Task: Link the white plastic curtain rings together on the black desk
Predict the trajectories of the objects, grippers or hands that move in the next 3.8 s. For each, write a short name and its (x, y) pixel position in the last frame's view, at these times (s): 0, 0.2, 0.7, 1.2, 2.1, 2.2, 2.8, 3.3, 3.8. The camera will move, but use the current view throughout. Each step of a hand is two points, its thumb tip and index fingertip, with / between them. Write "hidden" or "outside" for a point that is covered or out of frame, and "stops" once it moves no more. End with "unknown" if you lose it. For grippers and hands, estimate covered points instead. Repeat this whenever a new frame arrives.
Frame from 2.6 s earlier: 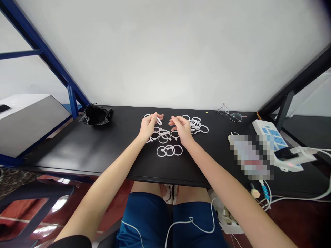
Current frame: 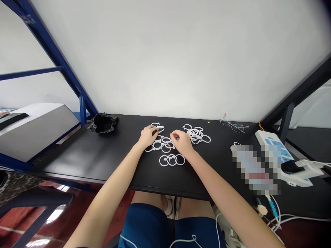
bunch of white plastic rings: (157, 129) (160, 128) (158, 125) (161, 122) (172, 132) (174, 133) (172, 134) (173, 132) (168, 127)
left hand: (158, 132)/(159, 130) (158, 132)/(160, 130) (162, 134)/(162, 131) (164, 133)/(164, 122) (169, 138)/(173, 134) (169, 137)/(171, 134) (168, 136)/(168, 137) (169, 136)/(168, 137) (171, 135)/(172, 134)
right hand: (172, 135)/(171, 138) (172, 135)/(171, 138) (171, 135)/(171, 138) (172, 135)/(171, 138) (172, 129)/(173, 129) (174, 128)/(175, 129) (173, 128)/(174, 129) (174, 129)/(172, 131) (169, 133)/(170, 132)

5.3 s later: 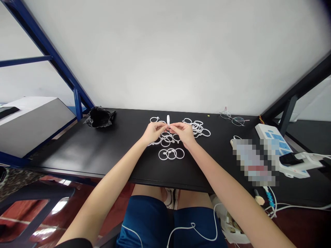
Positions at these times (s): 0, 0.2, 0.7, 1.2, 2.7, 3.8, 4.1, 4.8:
bunch of white plastic rings: (168, 121) (168, 120) (168, 120) (170, 123) (174, 131) stops
white plastic curtain ring: (161, 123) (161, 123) (161, 123) (161, 123) (161, 123) (168, 128) stops
left hand: (170, 126)/(171, 129) (169, 126)/(171, 128) (170, 126)/(171, 127) (171, 129)/(170, 131) (164, 131)/(165, 131) (167, 130)/(168, 129) (166, 131)/(168, 129) (166, 133)/(169, 131)
right hand: (169, 126)/(170, 126) (170, 125)/(170, 125) (170, 125)/(170, 125) (177, 117)/(175, 121) (176, 128)/(175, 130) (173, 130)/(169, 130) stops

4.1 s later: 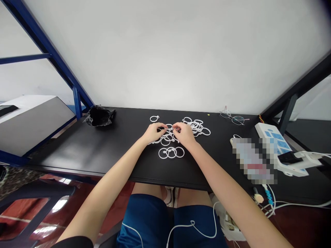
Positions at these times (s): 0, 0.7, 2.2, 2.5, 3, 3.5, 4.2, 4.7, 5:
bunch of white plastic rings: (174, 130) (173, 130) (167, 124) (166, 125) (165, 126) (165, 127) (167, 125) (167, 125) (168, 131)
left hand: (166, 130)/(168, 128) (166, 132)/(169, 130) (166, 119)/(168, 126) (168, 121)/(165, 131) (170, 122)/(168, 130) (170, 123)/(169, 130) (159, 118)/(161, 119) (155, 125)/(155, 126) (156, 125)/(155, 127)
right hand: (175, 129)/(171, 129) (173, 130)/(170, 129) (170, 124)/(169, 131) (168, 125)/(170, 133) (171, 124)/(170, 135) (171, 125)/(169, 136) (173, 123)/(172, 135) (172, 124)/(173, 136) (167, 129)/(174, 137)

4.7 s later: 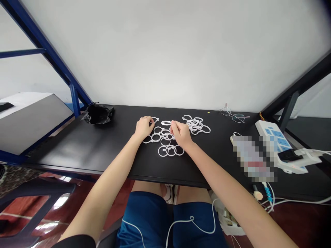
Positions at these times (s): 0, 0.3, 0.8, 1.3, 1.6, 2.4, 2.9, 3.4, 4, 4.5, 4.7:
bunch of white plastic rings: (167, 123) (168, 129) (167, 131) (166, 127) (166, 128) (165, 128) (165, 128) (165, 127) (159, 122) (161, 127) (162, 128)
white plastic curtain ring: (154, 120) (153, 121) (154, 123) (162, 124) hidden hidden hidden hidden hidden hidden hidden
left hand: (154, 123)/(154, 124) (156, 123)/(154, 124) (157, 125)/(154, 116) (166, 128)/(165, 117) (167, 126)/(167, 119) (168, 126)/(168, 125) (168, 126)/(168, 125) (168, 124)/(167, 125) (161, 115)/(158, 123) (167, 128)/(162, 130) (168, 129)/(164, 130)
right hand: (172, 121)/(172, 133) (167, 126)/(173, 135) (167, 130)/(172, 134) (168, 124)/(167, 125) (168, 124)/(167, 126) (167, 123)/(166, 126) (167, 123)/(166, 126) (167, 124)/(166, 125) (192, 114)/(190, 111) (184, 124)/(182, 121) (184, 125)/(182, 123)

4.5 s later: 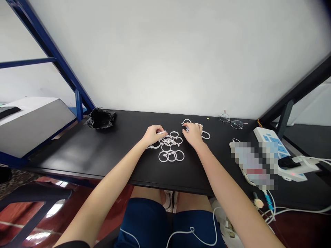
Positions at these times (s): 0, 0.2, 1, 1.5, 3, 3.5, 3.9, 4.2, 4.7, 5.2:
white plastic curtain ring: (187, 122) (184, 125) (182, 127) (173, 129) (168, 133) hidden hidden hidden hidden hidden
left hand: (168, 133)/(163, 135) (169, 135)/(165, 135) (162, 133)/(165, 131) (173, 136)/(171, 125) (165, 132)/(168, 132) (162, 133)/(162, 135) (160, 133)/(161, 135) (160, 133)/(161, 136) (160, 133)/(161, 136) (163, 131)/(161, 135)
right hand: (184, 129)/(183, 127) (184, 130)/(182, 128) (178, 126)/(178, 125) (174, 124)/(175, 124) (166, 133)/(167, 132) (163, 135)/(163, 137) (163, 135)/(163, 138) (164, 135)/(163, 137) (164, 135)/(163, 136) (185, 125)/(185, 124)

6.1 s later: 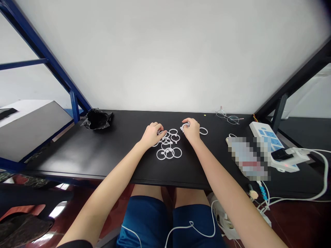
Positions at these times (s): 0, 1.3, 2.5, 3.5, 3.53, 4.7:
white plastic curtain ring: (186, 125) (196, 120) (189, 117) (191, 118) (191, 118) (179, 120)
left hand: (165, 131)/(163, 132) (167, 131)/(166, 128) (166, 131)/(166, 131) (166, 131)/(165, 132) (166, 131)/(165, 132) (169, 132)/(168, 121)
right hand: (188, 126)/(182, 123) (193, 116)/(192, 115) (188, 114)/(190, 113) (193, 111)/(195, 113) (193, 111)/(195, 112) (182, 115)/(182, 117)

